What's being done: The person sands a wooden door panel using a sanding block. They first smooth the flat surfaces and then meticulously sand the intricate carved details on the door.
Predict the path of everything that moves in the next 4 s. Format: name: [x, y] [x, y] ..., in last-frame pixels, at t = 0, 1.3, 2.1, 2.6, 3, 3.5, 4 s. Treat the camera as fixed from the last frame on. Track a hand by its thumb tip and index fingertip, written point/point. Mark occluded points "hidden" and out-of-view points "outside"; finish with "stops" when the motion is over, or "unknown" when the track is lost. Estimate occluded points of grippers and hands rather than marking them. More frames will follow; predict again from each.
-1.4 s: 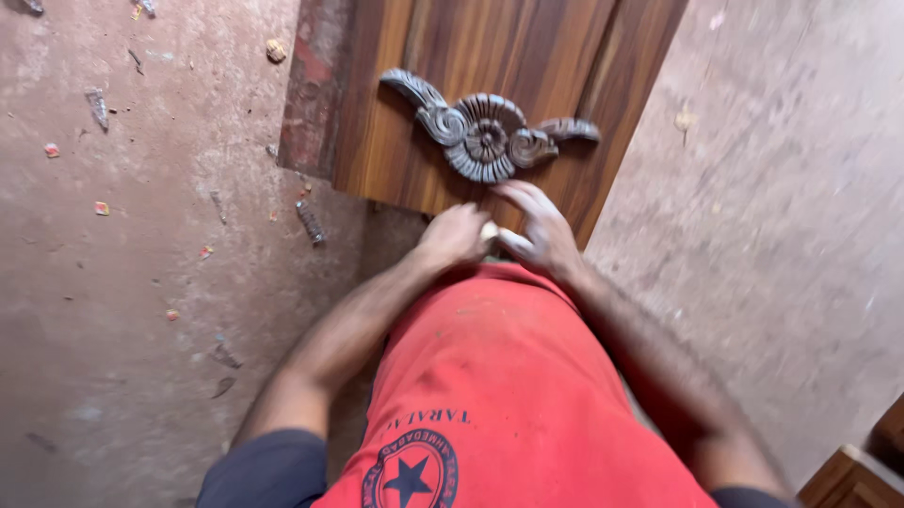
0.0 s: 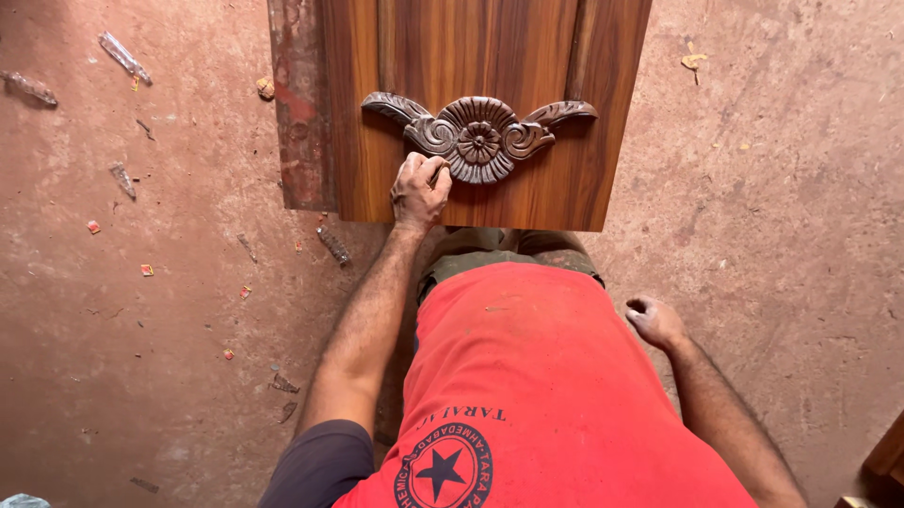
left hand: [445, 169]/[442, 165] [442, 175]/[439, 173] [447, 151]/[446, 152] [461, 168]/[457, 166] [446, 186]/[444, 184] [458, 195]/[453, 194] [470, 186]/[466, 189]
right hand: [625, 309]/[626, 298] [619, 282]/[617, 270] [617, 286]/[617, 272] [619, 295]/[619, 282] [630, 278]/[627, 265] [668, 270]/[669, 257] [686, 256]/[685, 242]

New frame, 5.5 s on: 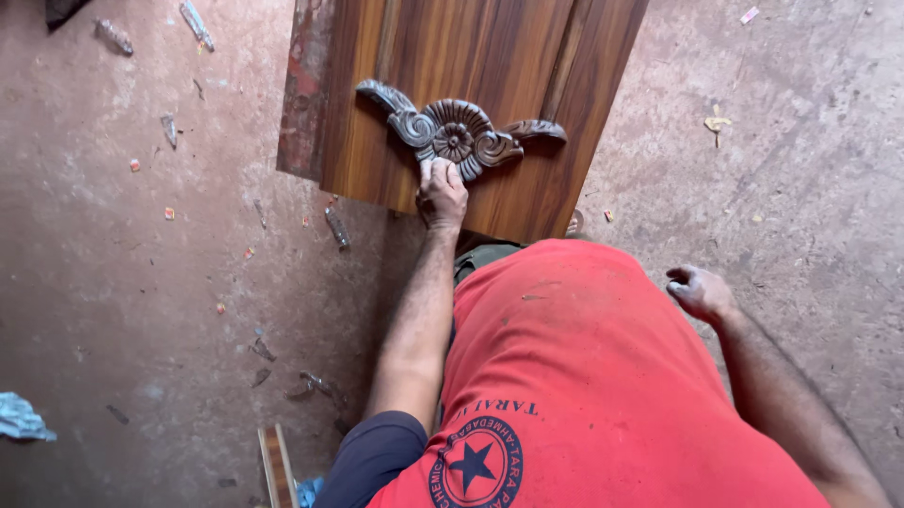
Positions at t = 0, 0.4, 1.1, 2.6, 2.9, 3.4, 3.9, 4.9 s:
left hand: [449, 164]/[448, 166] [447, 178]/[444, 180] [455, 164]/[453, 172] [481, 177]/[482, 186] [464, 146]/[465, 155] [472, 169]/[473, 176] [478, 193]/[474, 193] [475, 166]/[479, 161]
right hand: [668, 279]/[669, 266] [679, 265]/[677, 251] [721, 274]/[719, 261] [749, 265]/[744, 253] [747, 261]/[742, 248] [737, 266]/[733, 251] [738, 255]/[733, 243] [639, 280]/[638, 267]

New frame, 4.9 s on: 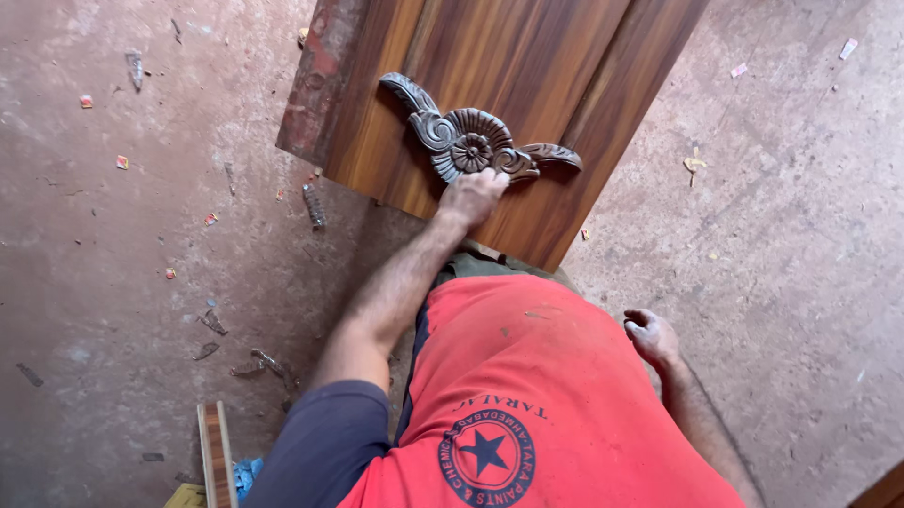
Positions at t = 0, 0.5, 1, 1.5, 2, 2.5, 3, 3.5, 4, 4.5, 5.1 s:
small folded piece of tan sandpaper: hidden [429, 125] [451, 110] [507, 131] [490, 163] [474, 195] [490, 171] [499, 132] [455, 101] [470, 122] [493, 137]
left hand: [495, 189]/[499, 185] [417, 131]/[422, 132] [453, 122]/[447, 116] [488, 131]/[492, 129] [474, 127]/[477, 121] [475, 163]/[479, 170] [435, 180]/[432, 180] [254, 161]/[250, 164] [211, 122]/[209, 125] [216, 127]/[212, 126] [223, 112]/[219, 111]
right hand: [627, 319]/[625, 306] [588, 337]/[591, 329] [564, 312]/[566, 300] [557, 344]/[561, 334] [545, 350]/[550, 343] [488, 222]/[509, 174] [492, 177]/[483, 156] [490, 154]/[507, 124] [452, 111]/[453, 91] [462, 141]/[465, 109] [480, 156]/[495, 127]

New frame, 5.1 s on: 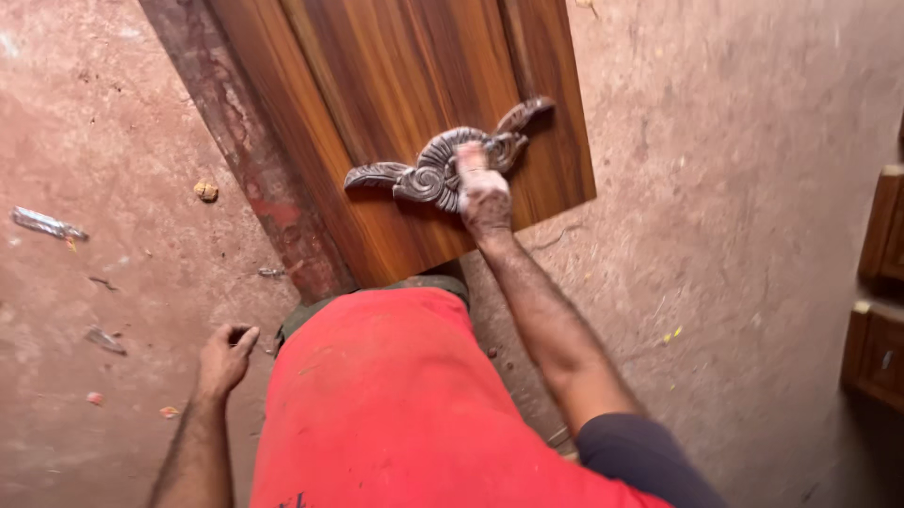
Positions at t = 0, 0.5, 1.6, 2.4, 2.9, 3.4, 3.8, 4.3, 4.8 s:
small folded piece of tan sandpaper: [476, 152] [477, 152] [471, 143] [421, 189] [421, 187] [421, 184] [421, 182] [423, 166] [412, 161]
left hand: [257, 334]/[250, 336] [258, 339]/[251, 339] [266, 331]/[262, 328] [428, 205]/[414, 195] [483, 146]/[479, 142] [456, 168]/[446, 170] [432, 182]/[421, 184] [433, 178]/[439, 169] [429, 175]/[446, 163]
right hand: [480, 175]/[471, 144] [482, 168]/[473, 140] [497, 150]/[479, 143] [514, 289]/[509, 280] [585, 278]/[580, 271] [602, 266]/[598, 258] [598, 252]/[592, 243] stops

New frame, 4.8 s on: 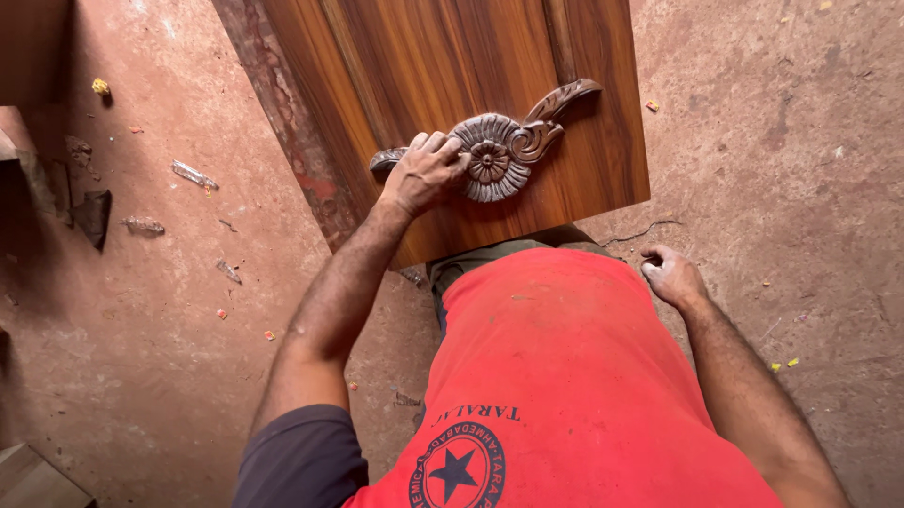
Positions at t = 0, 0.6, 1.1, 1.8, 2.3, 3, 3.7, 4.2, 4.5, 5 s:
small folded piece of tan sandpaper: [424, 150] [412, 142] hidden hidden hidden hidden [467, 185] [489, 148] [516, 134] [489, 165]
left hand: [443, 166]/[460, 155] [422, 148]/[413, 143] [451, 152]/[463, 155] [451, 158]/[468, 154] [455, 155]/[473, 149] [454, 146]/[469, 144] [475, 190]/[475, 182] [494, 150]/[489, 145] [515, 138]/[511, 132] [500, 156]/[496, 166]
right hand: [648, 266]/[647, 253] [652, 264]/[650, 252] [652, 270]/[652, 257] [653, 267]/[652, 254] [654, 269]/[654, 255] [660, 268]/[660, 255] [642, 266]/[641, 253] [655, 241]/[651, 226] [724, 207]/[720, 195] [735, 183]/[728, 172]

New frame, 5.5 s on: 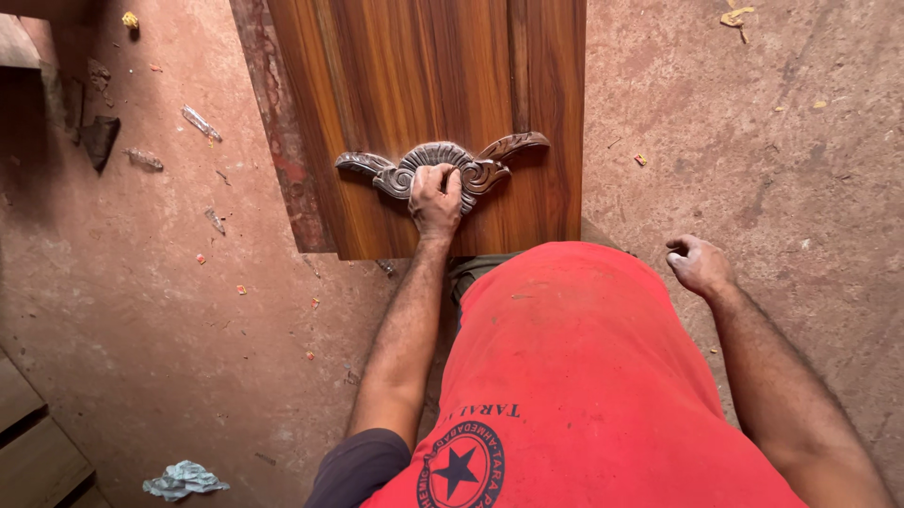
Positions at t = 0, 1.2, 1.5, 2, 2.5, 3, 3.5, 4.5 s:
left hand: [455, 170]/[452, 170] [445, 167]/[442, 169] [442, 153]/[441, 152] [443, 160]/[444, 163] [442, 153]/[442, 156] [432, 159]/[434, 165] [425, 165]/[428, 170] [404, 135]/[401, 139]
right hand: [671, 256]/[672, 243] [670, 253]/[671, 239] [673, 252]/[673, 238] [672, 245]/[672, 231] [672, 250]/[673, 236] [673, 247]/[673, 233] [678, 250]/[678, 236] [685, 242]/[685, 228]

